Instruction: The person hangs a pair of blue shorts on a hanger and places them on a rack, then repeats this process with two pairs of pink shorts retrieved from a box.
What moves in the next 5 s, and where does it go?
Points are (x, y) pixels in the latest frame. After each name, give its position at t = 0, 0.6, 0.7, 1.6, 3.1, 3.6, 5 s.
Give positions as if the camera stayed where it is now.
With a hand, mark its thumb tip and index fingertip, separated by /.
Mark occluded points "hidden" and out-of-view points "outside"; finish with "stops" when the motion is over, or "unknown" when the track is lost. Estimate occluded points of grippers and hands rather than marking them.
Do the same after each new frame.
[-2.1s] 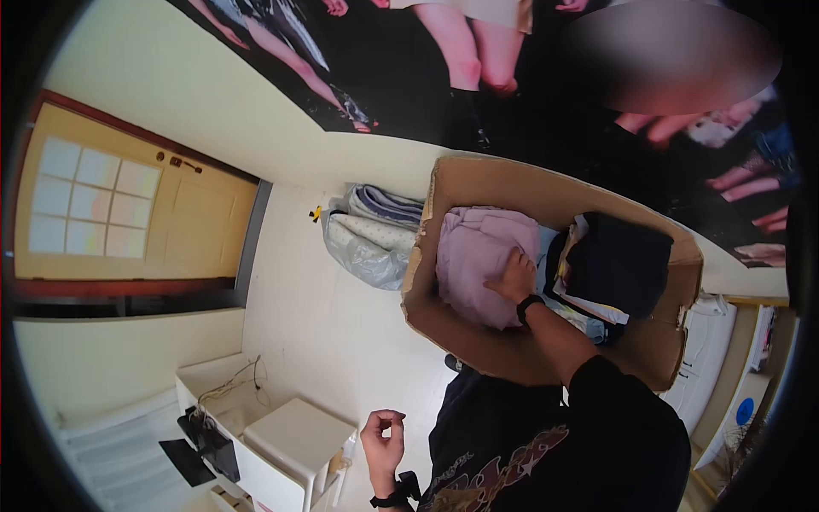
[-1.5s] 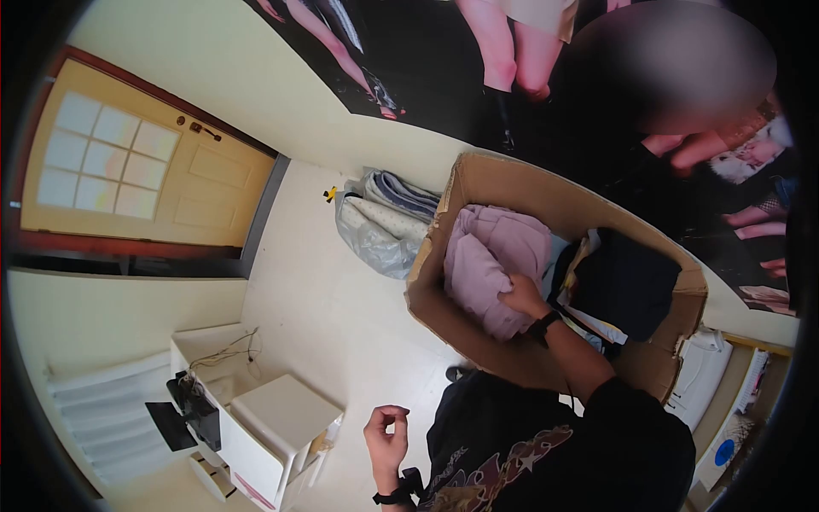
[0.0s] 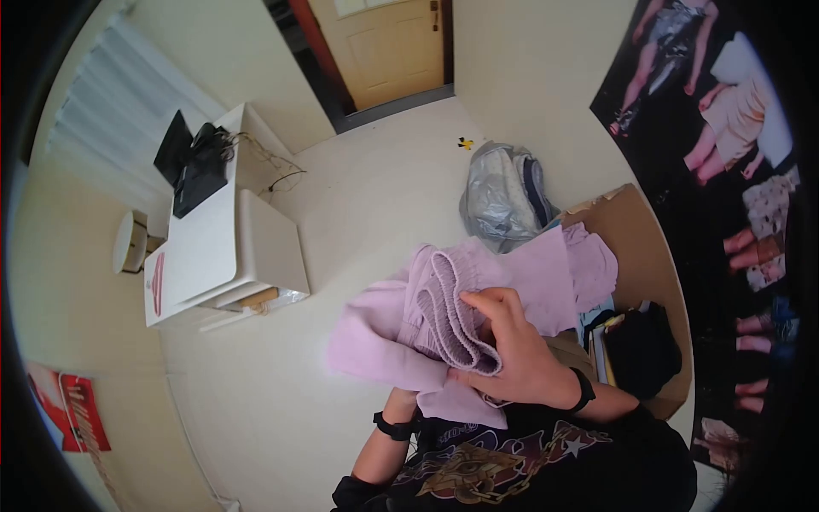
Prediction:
pink elastic-waist pants: (442, 320) (545, 243) (525, 244) (270, 362) (128, 352) (114, 380) (123, 362)
left hand: (429, 340)/(428, 288) (504, 256)/(490, 230) (501, 259)/(483, 231) (284, 379)/(278, 343) (127, 360)/(121, 360) (110, 393)/(110, 394) (112, 389)/(113, 387)
right hand: (454, 374)/(468, 294) (700, 248)/(704, 240) (675, 238)/(678, 231) (297, 361)/(268, 322) (129, 348)/(131, 346) (122, 375)/(116, 367) (156, 314)/(159, 307)

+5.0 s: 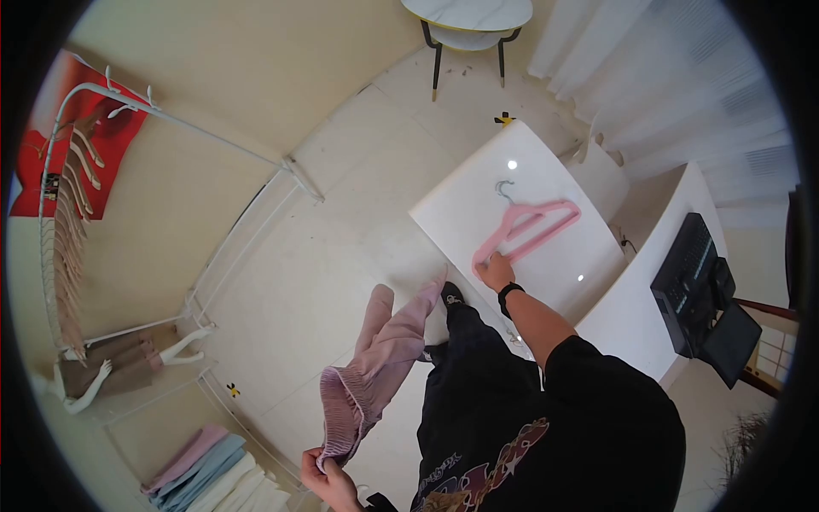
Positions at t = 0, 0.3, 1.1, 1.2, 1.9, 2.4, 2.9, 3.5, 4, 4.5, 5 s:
pink elastic-waist pants: (374, 371) (373, 366) (336, 434) (328, 442) (281, 487) (243, 481) (244, 474) (222, 488) (212, 499) (185, 487) (174, 483)
pink plastic hanger: (526, 228) (526, 226) (604, 247) (620, 240) (302, 441) (250, 478) (240, 470) (215, 492) (199, 493) (176, 485) (163, 479)
left hand: (322, 458)/(326, 454) (322, 450)/(326, 446) (304, 455)/(297, 446) (298, 458)/(291, 450) (265, 493)/(256, 484) (233, 487)/(230, 485) (258, 492)/(259, 493) (226, 504)/(228, 505) (227, 509)/(215, 511) (201, 503)/(202, 502) (185, 495)/(186, 494)
right hand: (475, 265)/(490, 261) (475, 259)/(483, 260) (573, 302)/(569, 303) (581, 320)/(581, 316) (282, 444)/(298, 452) (222, 451)/(232, 447) (234, 449)/(229, 439) (215, 483)/(212, 472) (195, 488)/(196, 480) (171, 480)/(169, 472) (161, 469)/(157, 465)

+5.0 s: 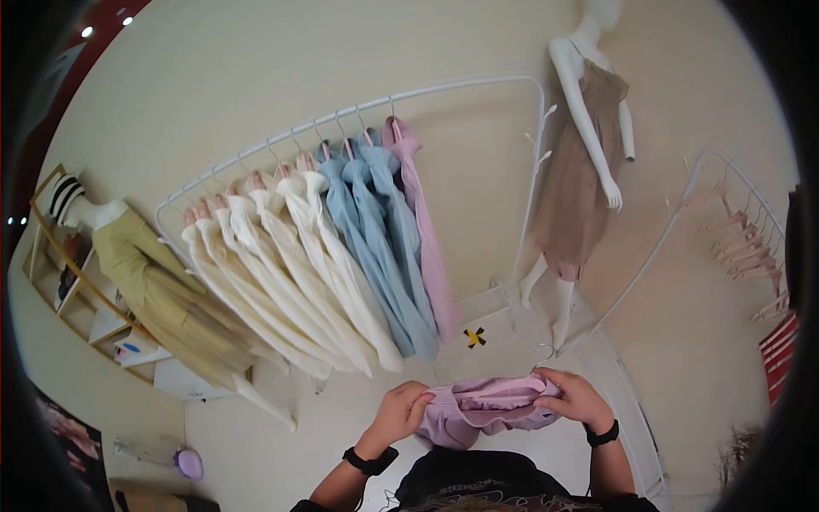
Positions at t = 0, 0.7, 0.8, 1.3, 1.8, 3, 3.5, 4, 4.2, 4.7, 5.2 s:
pink elastic-waist pants: (480, 407) (516, 302) (514, 273) (439, 186) (444, 306) stops
pink plastic hanger: (505, 389) (541, 227) (528, 187) (423, 116) (422, 124) hidden hidden hidden hidden hidden hidden
left hand: (429, 400)/(429, 398) (421, 287)/(420, 273) (425, 273)/(424, 258) (425, 224)/(425, 212) (427, 255)/(431, 253) outside unknown
right hand: (534, 405)/(539, 379) (568, 267)/(563, 268) (555, 232)/(548, 231) (448, 150)/(441, 145) (457, 182)/(460, 175) outside unknown

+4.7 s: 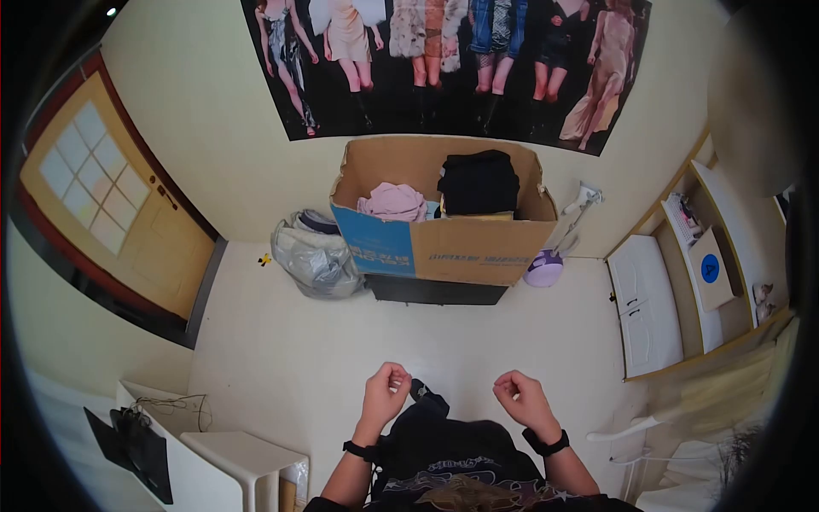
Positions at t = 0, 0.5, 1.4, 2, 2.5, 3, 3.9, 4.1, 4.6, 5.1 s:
pink elastic-waist pants: (393, 202) (393, 202) (379, 204) (316, 61) (117, 269) (261, 500) hidden hidden hidden hidden
left hand: (409, 377)/(402, 376) (332, 284)/(325, 288) (309, 237)/(306, 239) (297, 260)/(295, 266) (283, 391)/(266, 402) (264, 498)/outside unknown
right hand: (496, 390)/(499, 387) (402, 188)/(404, 185) (395, 191)/(395, 186) (345, 46)/(324, 47) (152, 228)/(128, 243) (271, 463)/(262, 485) unknown

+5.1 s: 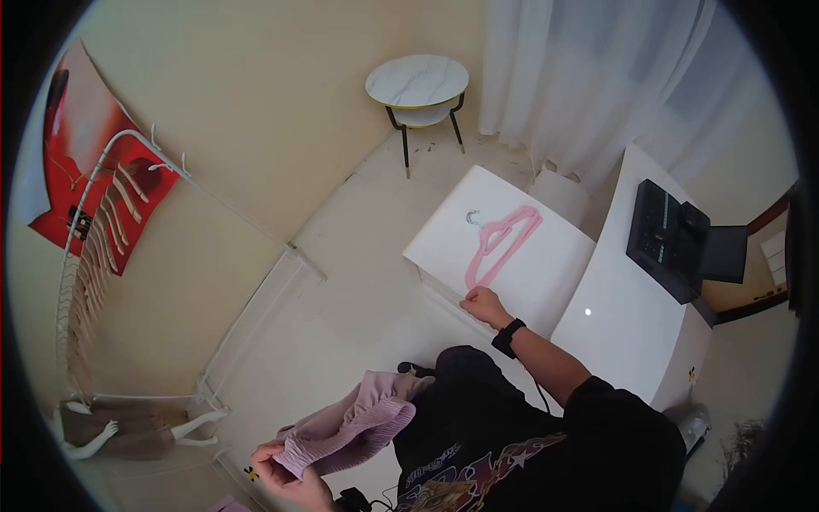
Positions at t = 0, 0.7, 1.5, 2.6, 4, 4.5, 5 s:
pink elastic-waist pants: (352, 422) (337, 260) (260, 311) (194, 431) (173, 506) (146, 502) (144, 509)
pink plastic hanger: (502, 243) (503, 241) (493, 125) (199, 428) (168, 493) (141, 496) (132, 501)
left hand: (296, 453)/(276, 448) (275, 314)/(248, 313) (246, 346)/(238, 346) (217, 474)/(215, 472) outside outside (160, 503)/(167, 503)
right hand: (458, 306)/(465, 302) (474, 273)/(483, 274) (489, 148)/(483, 150) (216, 391)/(228, 376) (169, 477)/(167, 466) (149, 487)/(146, 475) (144, 495)/(144, 494)

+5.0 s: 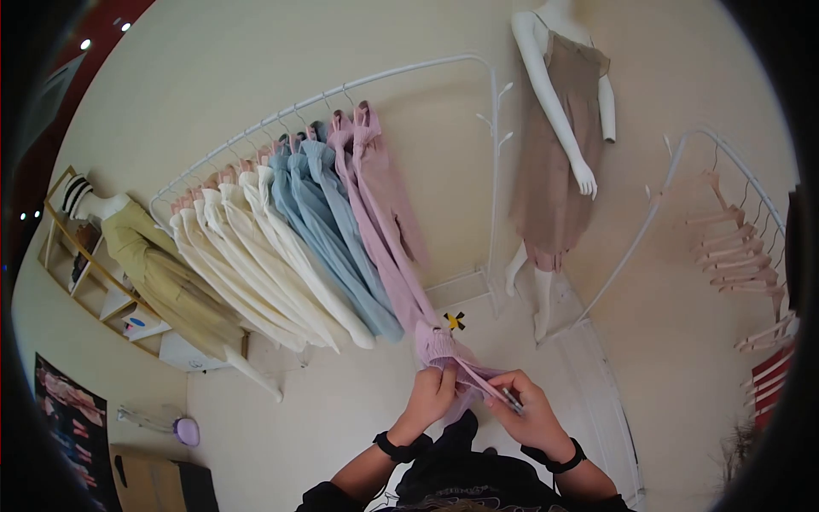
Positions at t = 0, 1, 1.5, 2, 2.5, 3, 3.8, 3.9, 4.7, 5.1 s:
pink elastic-waist pants: (448, 365) (406, 158) (390, 108) (387, 137) (374, 195) hidden hidden hidden hidden hidden
pink plastic hanger: (479, 379) (410, 132) (389, 95) (390, 114) (351, 115) hidden hidden hidden hidden hidden
left hand: (457, 366)/(455, 380) (427, 231)/(407, 222) (418, 180)/(408, 184) (400, 231)/(397, 240) (363, 359)/(368, 366) (399, 505)/(400, 506) outside outside unknown
right hand: (489, 398)/(491, 388) (418, 150)/(415, 138) (389, 97)/(390, 97) (398, 107)/(393, 108) (362, 266)/(361, 266) (331, 468)/(332, 466) outside outside outside outside

